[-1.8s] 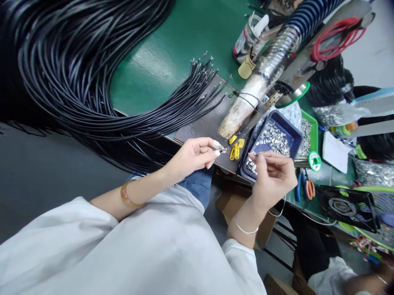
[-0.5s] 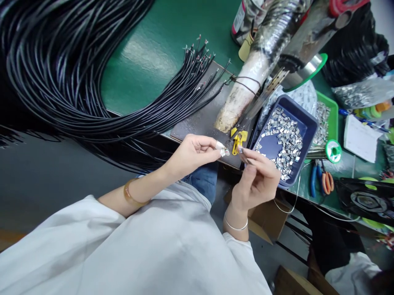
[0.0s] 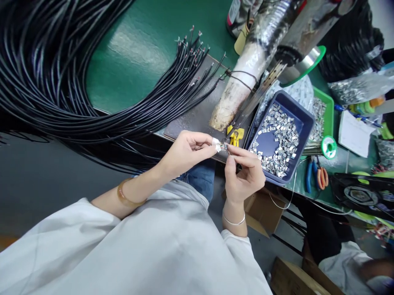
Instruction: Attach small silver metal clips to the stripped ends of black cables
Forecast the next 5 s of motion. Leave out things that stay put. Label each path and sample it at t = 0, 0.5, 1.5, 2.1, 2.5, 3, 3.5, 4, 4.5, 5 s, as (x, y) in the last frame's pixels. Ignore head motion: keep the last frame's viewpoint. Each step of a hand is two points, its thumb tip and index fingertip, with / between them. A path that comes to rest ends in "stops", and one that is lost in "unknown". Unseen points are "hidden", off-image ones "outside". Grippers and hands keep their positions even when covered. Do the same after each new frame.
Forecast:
black cable: (206, 146) (207, 144) (205, 143) (206, 139) (206, 140) (206, 144) (204, 155) (205, 144) stops
thin silver solder wire: (284, 208) (283, 206) (283, 202) (284, 201) (284, 201) (285, 202) (283, 207) (282, 205) (284, 201) (285, 200)
left hand: (221, 150)/(219, 153) (222, 150)/(223, 150) (221, 147)/(225, 149) (223, 144)/(223, 146) (222, 145)/(223, 147) (221, 149)/(219, 150) (221, 159)/(221, 161) (221, 148)/(218, 154) (222, 142)/(220, 150) (220, 144)/(217, 153)
right hand: (229, 157)/(230, 158) (226, 154)/(228, 153) (224, 150)/(225, 149) (224, 148)/(225, 147) (223, 147)/(224, 146) (230, 150)/(234, 149) (224, 155)/(224, 156) (234, 155)/(236, 152) (226, 148)/(226, 148) (223, 150)/(224, 151)

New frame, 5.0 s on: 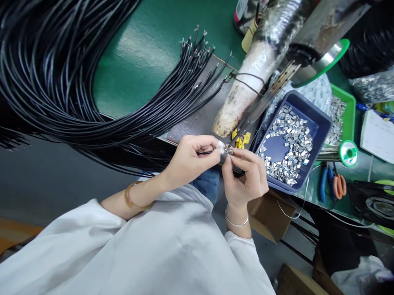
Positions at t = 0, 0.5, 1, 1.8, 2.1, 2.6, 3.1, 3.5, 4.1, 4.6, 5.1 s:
black cable: (208, 152) (202, 169) (184, 120) hidden hidden hidden hidden hidden hidden hidden hidden
black cable: hidden hidden hidden (202, 170) (205, 154) (211, 160) (212, 159) (209, 154) (208, 149) stops
small silver metal clip: (229, 151) (219, 176) (204, 108) hidden hidden hidden hidden hidden hidden hidden hidden
small silver metal clip: hidden hidden hidden hidden (248, 173) (229, 159) (228, 164) (234, 159) (227, 152) (229, 149) (228, 148)
thin silver solder wire: (294, 218) hidden hidden hidden (295, 233) (299, 232) (296, 235) (294, 231) (295, 223) (295, 220) (295, 219)
left hand: (223, 150)/(220, 159) (208, 170)/(210, 174) (188, 117)/(191, 118) (214, 177)/(212, 177) (221, 161)/(213, 159) (226, 164)/(225, 165) (228, 165)/(222, 171) (224, 163)/(220, 164) (224, 154)/(223, 157) (225, 150)/(224, 155) (223, 151)/(222, 156)

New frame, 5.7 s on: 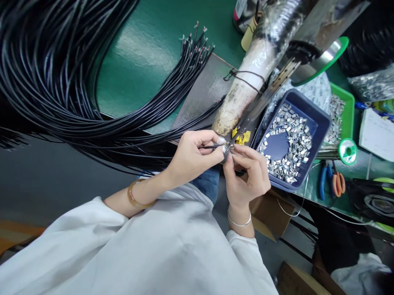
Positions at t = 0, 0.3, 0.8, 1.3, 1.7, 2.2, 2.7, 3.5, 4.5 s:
black cable: (211, 147) (211, 147) (212, 153) (208, 155) (209, 150) (209, 152) (207, 158) (209, 160) (209, 151)
small silver metal clip: (230, 148) (230, 148) (229, 153) (226, 150) (226, 149) (228, 150) (224, 156) (229, 160) (230, 149)
left hand: (225, 152)/(222, 153) (225, 151)/(222, 154) (222, 159)/(224, 159) (223, 153)/(222, 158) (223, 149)/(219, 155) (225, 151)/(222, 156) (223, 158)/(219, 163) (222, 160)/(222, 164) (226, 151)/(226, 153)
right hand: (229, 156)/(230, 157) (228, 158)/(229, 159) (234, 155)/(236, 157) (228, 158)/(230, 161) (227, 154)/(228, 158) (228, 158)/(230, 160) (227, 164)/(224, 159) (244, 161)/(243, 163) (229, 155)/(230, 158)

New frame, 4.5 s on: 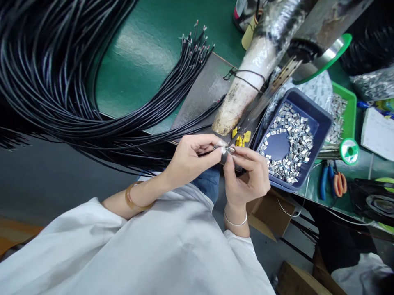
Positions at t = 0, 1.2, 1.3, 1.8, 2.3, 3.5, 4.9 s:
bundle of black cables: (87, 127) (70, 128) (82, 131) (85, 131) (88, 135) stops
black cable: hidden hidden hidden hidden hidden (216, 162) (211, 145)
small silver metal clip: hidden hidden hidden hidden hidden (229, 165) (230, 146)
thin silver solder wire: (295, 216) hidden hidden (299, 115) (298, 110) (297, 230) (293, 221)
left hand: (226, 152)/(227, 153) (161, 116)/(152, 97) (164, 128)/(156, 107) (181, 122)/(182, 123) (175, 133)/(169, 121) (231, 168)/(223, 175) (227, 148)/(228, 152)
right hand: (229, 156)/(231, 158) (290, 202)/(308, 201) (287, 181)/(297, 176) (293, 150)/(294, 154) (300, 154)/(302, 159) (232, 165)/(230, 165) (230, 157)/(231, 160)

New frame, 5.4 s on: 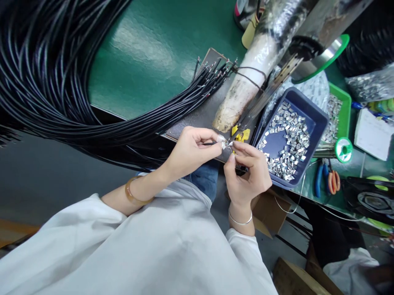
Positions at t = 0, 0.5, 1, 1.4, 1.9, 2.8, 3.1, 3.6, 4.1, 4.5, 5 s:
black cable: (211, 143) (211, 143) (210, 143) (210, 143) (209, 153) (210, 145) (212, 144) (212, 144) (212, 143) (211, 150) (209, 155)
small silver metal clip: (230, 144) (230, 143) (229, 144) (230, 143) (227, 153) (229, 147) (230, 144) (230, 144) (231, 145) (229, 148) (228, 152)
left hand: (225, 147)/(226, 150) (225, 149)/(227, 150) (224, 151)/(227, 152) (223, 149)/(226, 152) (225, 156)/(224, 162) (224, 150)/(226, 153) (226, 149)/(225, 152) (225, 148)/(225, 151) (226, 148)/(225, 150) (226, 154)/(225, 156) (224, 156)/(224, 158)

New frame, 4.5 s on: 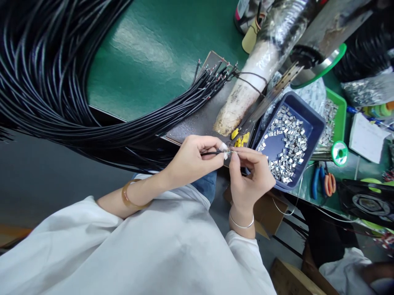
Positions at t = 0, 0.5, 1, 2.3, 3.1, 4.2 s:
black cable: (211, 152) (209, 157) (207, 152) (211, 153) (212, 147) (201, 180)
small silver metal clip: (230, 152) (228, 155) (228, 152) (228, 151) (231, 147) (218, 183)
thin silver solder wire: (289, 214) (286, 219) (287, 215) (289, 215) (288, 211) (275, 203)
left hand: (227, 157)/(225, 159) (224, 159)/(224, 161) (224, 154)/(224, 159) (219, 155)/(222, 157) (223, 149)/(224, 153) (205, 181)/(207, 186)
right hand: (234, 155)/(235, 156) (234, 155)/(235, 157) (229, 158)/(230, 160) (231, 155)/(232, 159) (229, 153)/(230, 155) (303, 184)/(329, 184)

